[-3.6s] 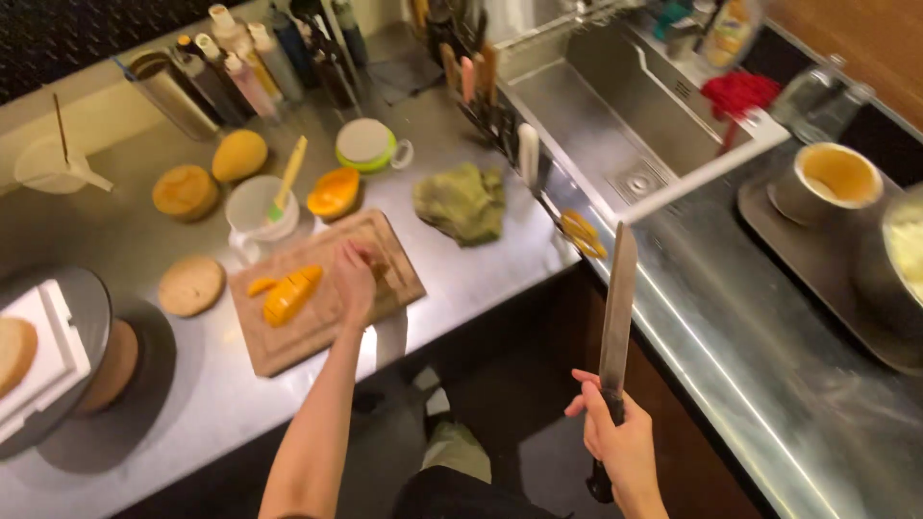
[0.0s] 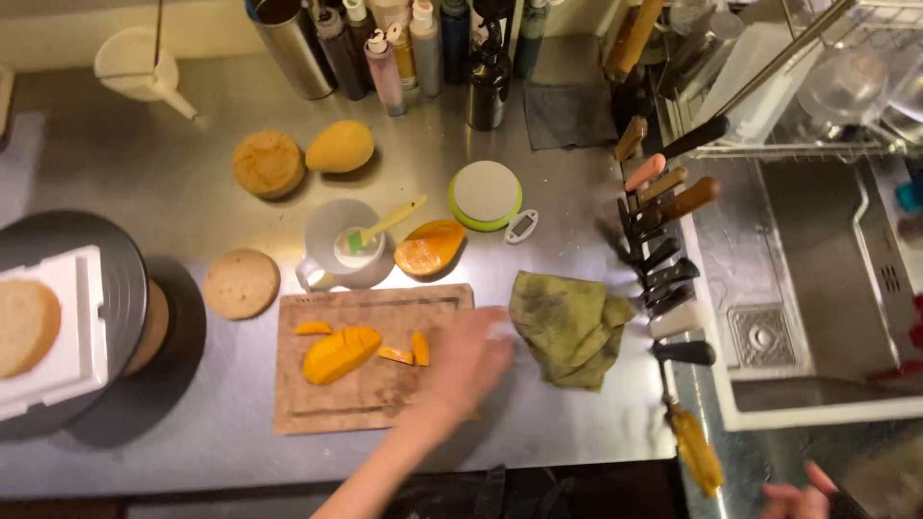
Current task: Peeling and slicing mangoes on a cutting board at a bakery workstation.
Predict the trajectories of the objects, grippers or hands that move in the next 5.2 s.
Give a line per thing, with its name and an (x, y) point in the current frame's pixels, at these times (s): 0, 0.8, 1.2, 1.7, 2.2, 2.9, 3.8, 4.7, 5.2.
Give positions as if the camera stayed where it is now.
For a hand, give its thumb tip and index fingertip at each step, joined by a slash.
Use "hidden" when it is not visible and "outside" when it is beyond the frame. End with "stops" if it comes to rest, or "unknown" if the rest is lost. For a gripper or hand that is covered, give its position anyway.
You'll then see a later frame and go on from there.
large black-handled knife: (845, 507) (524, 436) outside outside outside outside outside outside outside
small mango wedge: (420, 347) (465, 413) outside outside outside outside outside outside outside
left hand: (513, 344)/(516, 309) (448, 424)/(502, 382) outside outside outside outside outside outside outside
right hand: (789, 488)/(808, 457) outside/(491, 492) outside outside outside outside outside outside outside

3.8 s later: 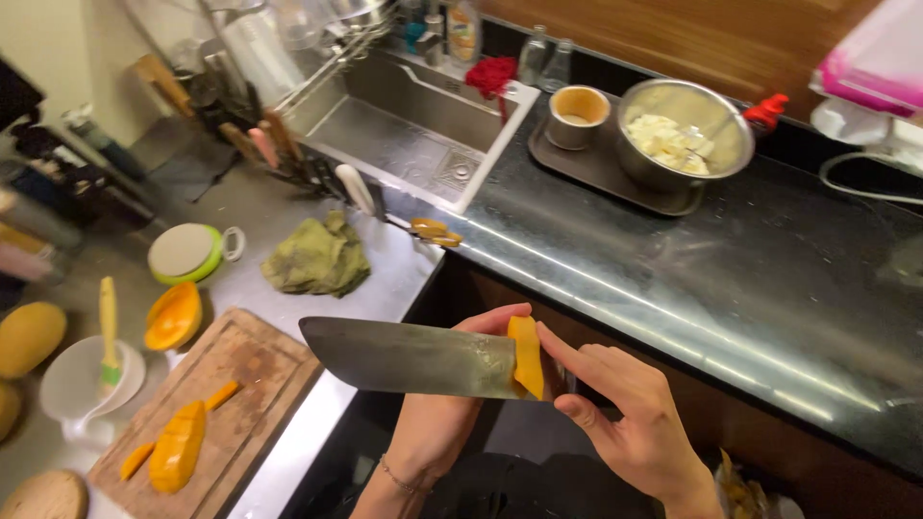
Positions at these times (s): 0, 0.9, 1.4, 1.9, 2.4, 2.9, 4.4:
large black-handled knife: (440, 362) outside outside (614, 278) (296, 353) (303, 357) (120, 398)
mango half: (173, 316) (173, 316) (173, 316) (173, 316) (173, 316) (173, 316) (165, 333)
small mango wedge: (522, 339) (820, 472) (461, 325) (341, 351) (214, 377) hidden hidden
small mango peel scrap: (529, 375) outside hidden hidden hidden hidden hidden
left hand: (510, 359)/(523, 314) (810, 457)/(833, 461) (452, 329)/(450, 318) (320, 385)/(320, 381) (178, 392)/(176, 389) (208, 383)/(206, 380) (107, 324)/(165, 297)
right hand: (545, 405)/(538, 335) outside outside (611, 361)/(608, 329) (319, 393)/(324, 354) (323, 396)/(336, 351) (212, 360)/(170, 298)

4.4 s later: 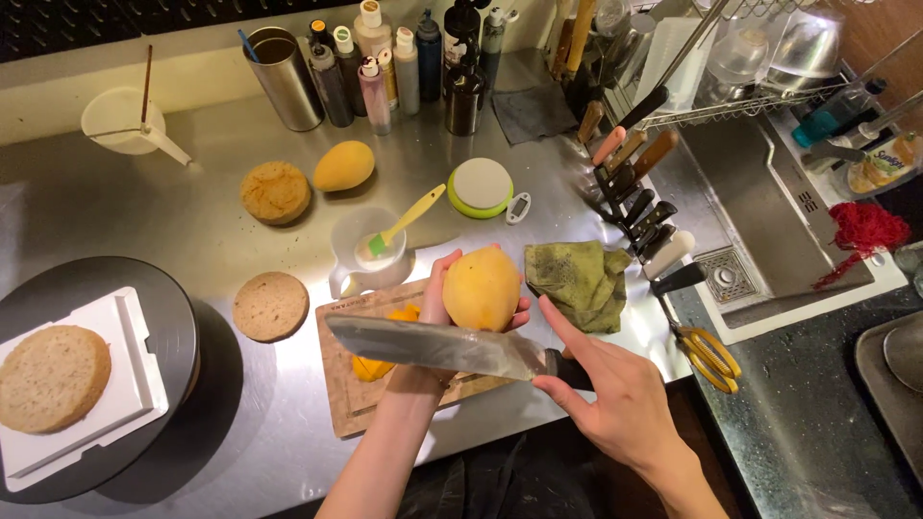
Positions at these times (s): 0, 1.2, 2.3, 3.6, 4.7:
large black-handled knife: (450, 349) (521, 338) (481, 302) (558, 310) (610, 318)
mango half: (480, 290) (487, 293) (525, 320) (540, 348) (474, 316)
left hand: (456, 253)/(507, 265) (457, 275)/(478, 243) (484, 283)/(520, 246) (470, 407)/(533, 326) (482, 358)/(453, 303)
right hand: (534, 381)/(547, 303) (574, 370)/(586, 290) (581, 350)/(583, 280) (622, 331)/(654, 270) (613, 389)/(665, 370)

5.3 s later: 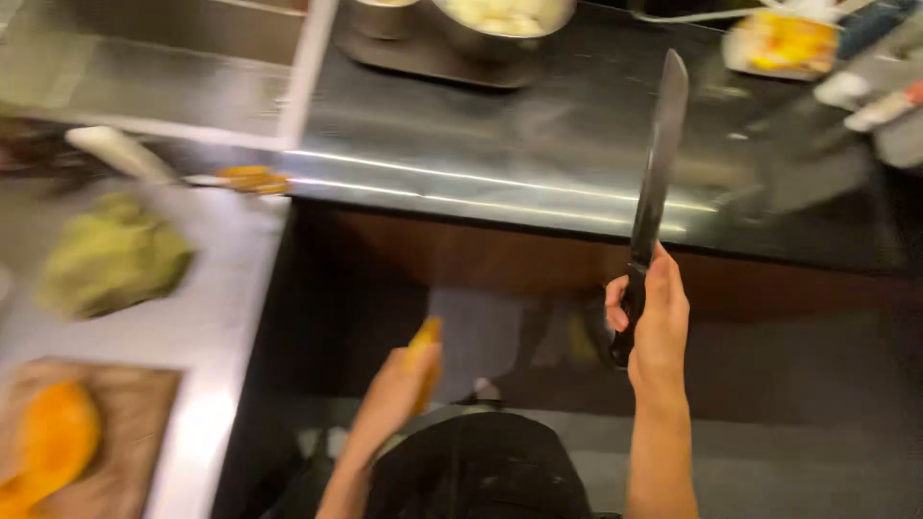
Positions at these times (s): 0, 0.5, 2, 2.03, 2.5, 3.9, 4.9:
large black-handled knife: (652, 202) (894, 249) outside outside outside outside outside
mango half: (59, 432) hidden outside outside outside outside outside
flat mango pit slice: (424, 343) (676, 306) hidden hidden hidden hidden hidden
left hand: (422, 352)/(430, 379) (663, 315)/(628, 311) outside outside outside outside outside
right hand: (662, 264)/(641, 236) (885, 296)/(854, 283) outside outside outside outside outside

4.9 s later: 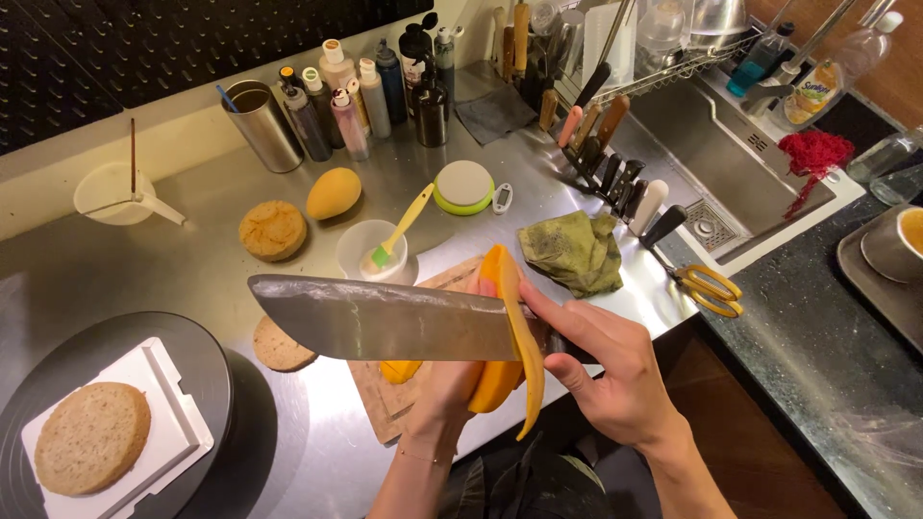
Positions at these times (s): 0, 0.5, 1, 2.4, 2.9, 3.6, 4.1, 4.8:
large black-handled knife: (411, 323) (418, 300) (430, 261) (376, 312) (368, 313) (358, 316) (366, 296) (405, 241)
mango half: (496, 329) (494, 342) (493, 361) (430, 270) (438, 267) (430, 261) (444, 271) (478, 322)
long mango peel strip: (529, 363) (540, 346) (527, 312) (448, 341) stops
mango peel strip: hidden hidden hidden hidden hidden (416, 305) (426, 300) (480, 279)
left hand: (488, 285)/(527, 288) (499, 302)/(510, 277) (503, 320)/(513, 317) (394, 234)/(413, 234) (410, 235)/(425, 219) (386, 233)/(427, 203) (407, 242)/(457, 209) (443, 273)/(490, 238)
right hand: (533, 361)/(521, 291) (541, 348)/(529, 281) (532, 327)/(534, 292) (452, 354)/(451, 300) (459, 353)/(463, 292) (469, 357)/(463, 295) (483, 344)/(476, 278) (521, 312)/(514, 251)

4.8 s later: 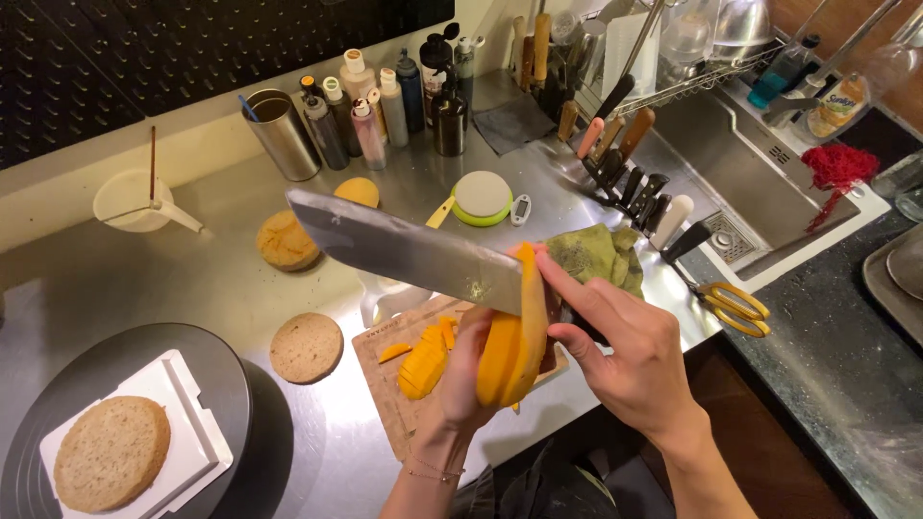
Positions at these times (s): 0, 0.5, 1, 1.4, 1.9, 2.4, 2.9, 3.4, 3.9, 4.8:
large black-handled knife: (433, 259) (507, 204) (490, 299) (405, 364) (400, 361) (394, 359) (393, 357) (404, 334) (416, 304) (487, 265)
mango half: (506, 343) (449, 307) (437, 319) (447, 314) (446, 300) (447, 296) (451, 295) (463, 313) (478, 345) (416, 330)
mango peel strip: (532, 317) (550, 294) (509, 342) stops
mango peel strip: hidden hidden hidden hidden hidden (473, 353) (481, 363) (494, 339) (506, 343) (502, 316)
left hand: (472, 293)/(517, 257) (426, 279)/(462, 266) (410, 290)/(437, 281) (420, 287)/(447, 282) (420, 269)/(449, 244) (423, 264)/(465, 237) (422, 264)/(474, 243) (442, 277)/(492, 255) (470, 305)/(520, 278) (387, 287)/(426, 274)
right hand: (551, 335)/(544, 272) (584, 320)/(560, 289) (522, 350)/(528, 299) (485, 389)/(477, 334) (487, 386)/(478, 329) (500, 387)/(485, 328) (507, 386)/(490, 325) (523, 368)/(504, 310) (525, 350)/(514, 289) (537, 327)/(521, 313)

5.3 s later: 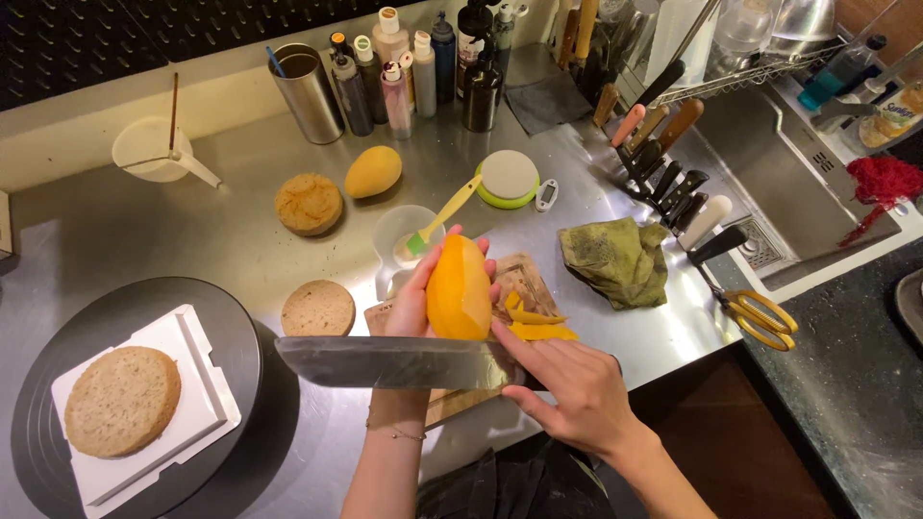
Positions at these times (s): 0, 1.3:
large black-handled knife: (418, 363) (416, 338)
left hand: (436, 248)/(457, 227) (449, 243)/(476, 215)
right hand: (501, 386)/(498, 322) (521, 377)/(511, 314)

